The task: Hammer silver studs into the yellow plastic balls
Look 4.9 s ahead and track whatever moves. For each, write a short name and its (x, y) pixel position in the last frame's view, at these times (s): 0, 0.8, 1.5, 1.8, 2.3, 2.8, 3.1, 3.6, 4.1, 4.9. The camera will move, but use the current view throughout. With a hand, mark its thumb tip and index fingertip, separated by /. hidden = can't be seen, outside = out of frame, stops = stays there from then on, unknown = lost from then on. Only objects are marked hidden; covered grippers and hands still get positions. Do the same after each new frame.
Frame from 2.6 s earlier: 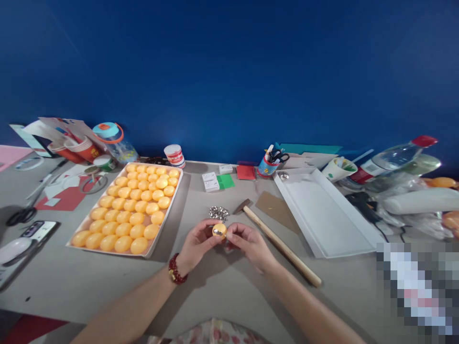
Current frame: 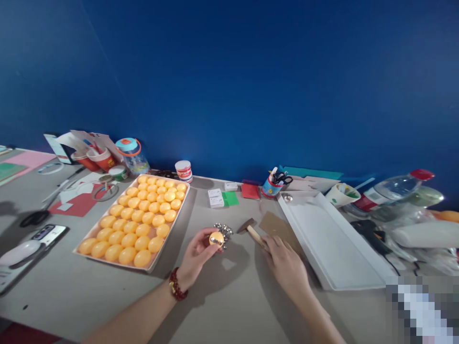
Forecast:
yellow plastic ball with silver studs: (216, 240) (214, 239) (217, 240) (217, 240) (215, 239) (215, 241) (219, 242) (219, 243) (221, 248) (224, 253)
wooden-handled hammer: (279, 261) (262, 269) (264, 272) (264, 272) (264, 270) (272, 264) (275, 266) (283, 264) (286, 264) (289, 267)
left hand: (217, 245)/(218, 233) (218, 243)/(218, 232) (219, 244)/(218, 233) (219, 244)/(219, 233) (219, 244)/(219, 232) (218, 245)/(218, 234) (219, 249)/(220, 232) (218, 252)/(221, 233) (219, 252)/(224, 241) (227, 264)/(229, 241)
right hand: (268, 248)/(263, 242) (254, 264)/(243, 254) (256, 263)/(246, 254) (256, 263)/(245, 254) (256, 263)/(246, 253) (260, 255)/(253, 246) (260, 252)/(254, 244) (265, 246)/(260, 240) (266, 244)/(265, 240) (299, 267)/(286, 263)

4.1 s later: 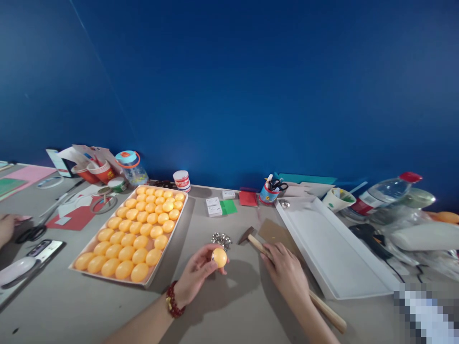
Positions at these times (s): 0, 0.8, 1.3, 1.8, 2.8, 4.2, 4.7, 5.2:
yellow plastic ball with silver studs: (219, 258) (222, 263) (232, 281) (231, 281) (231, 281) (233, 282) (233, 278) (231, 278)
left hand: (217, 262)/(222, 250) (225, 274)/(227, 249) (228, 292)/(234, 257) (228, 286)/(234, 258) (230, 298)/(232, 266) (229, 293)/(231, 266) (230, 291)/(232, 270) (232, 292)/(232, 271)
right hand: (265, 252)/(264, 248) (296, 274)/(283, 270) (237, 291)/(230, 270) (233, 289)/(231, 272) (235, 292)/(231, 275) (235, 296)/(234, 273) (234, 289)/(234, 271) (237, 289)/(233, 272)

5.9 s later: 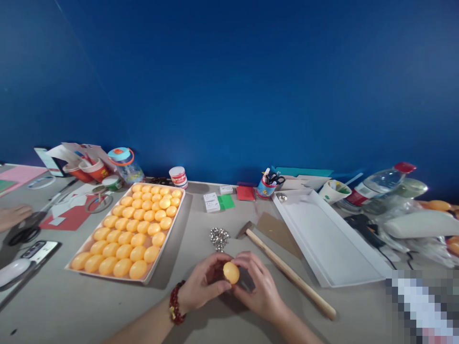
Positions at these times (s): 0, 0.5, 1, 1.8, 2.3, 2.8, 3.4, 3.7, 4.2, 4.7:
left hand: (230, 287)/(233, 262) (227, 283)/(230, 264) (227, 285)/(227, 267) (224, 277)/(228, 265) (225, 274)/(230, 262) (226, 275)/(229, 245) (232, 290)/(230, 250) (230, 284)/(230, 250) (231, 286)/(229, 250) (231, 288)/(230, 251)

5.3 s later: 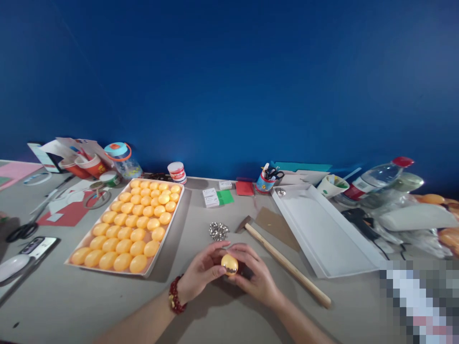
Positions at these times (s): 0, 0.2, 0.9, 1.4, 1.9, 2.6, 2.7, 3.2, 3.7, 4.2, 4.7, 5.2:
yellow plastic ball with silver studs: (229, 265) (229, 265) (227, 263) (226, 263) (228, 261) (228, 255) (228, 258) (225, 260) (224, 260) (228, 255) stops
left hand: (225, 271)/(230, 244) (225, 270)/(229, 244) (227, 274)/(232, 244) (229, 270)/(231, 244) (227, 268)/(231, 244) (223, 260)/(227, 244) (223, 261)/(227, 244) (230, 268)/(232, 247) (230, 266)/(231, 243) (223, 258)/(228, 241) (224, 252)/(229, 242) (228, 259)/(230, 246)
right hand: (231, 277)/(228, 255) (231, 278)/(228, 254) (231, 273)/(225, 254) (234, 273)/(224, 255) (230, 271)/(226, 250) (231, 268)/(227, 245) (231, 269)/(227, 246) (228, 272)/(222, 252) (228, 270)/(223, 250) (231, 267)/(227, 244) (231, 263)/(227, 241) (230, 263)/(226, 244)

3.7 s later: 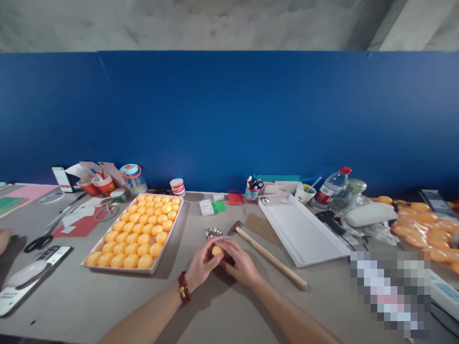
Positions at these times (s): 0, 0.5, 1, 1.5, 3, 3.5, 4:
yellow plastic ball with silver studs: (217, 251) (221, 247) (221, 245) (220, 245) (204, 234) (212, 238) (211, 239)
left hand: (222, 254)/(223, 237) (217, 247)/(220, 236) (217, 243)/(221, 237) (220, 247)/(222, 239) (204, 234)/(207, 229) (210, 242)/(214, 230) (212, 243)/(213, 233)
right hand: (221, 261)/(216, 244) (223, 256)/(220, 239) (223, 253)/(220, 236) (222, 254)/(219, 238) (223, 246)/(218, 246) (224, 245)/(227, 247) (225, 248)/(226, 248)

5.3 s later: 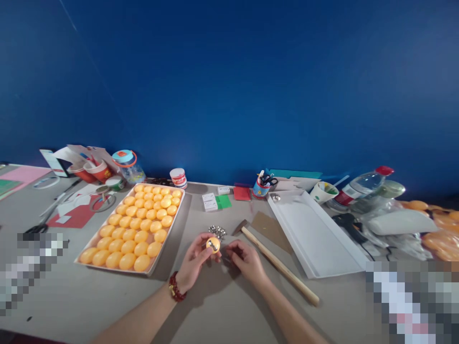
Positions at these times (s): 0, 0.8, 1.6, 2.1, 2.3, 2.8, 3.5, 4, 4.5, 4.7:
yellow plastic ball with silver studs: (213, 245) (212, 246) (214, 247) (215, 245) (213, 246) (216, 246) (220, 251) (221, 254) stops
left hand: (211, 248)/(215, 239) (210, 248)/(215, 239) (210, 246)/(216, 240) (211, 246)/(215, 238) (210, 246)/(214, 236) (212, 248)/(216, 238) (219, 256)/(219, 242) (220, 258)/(222, 247) stops

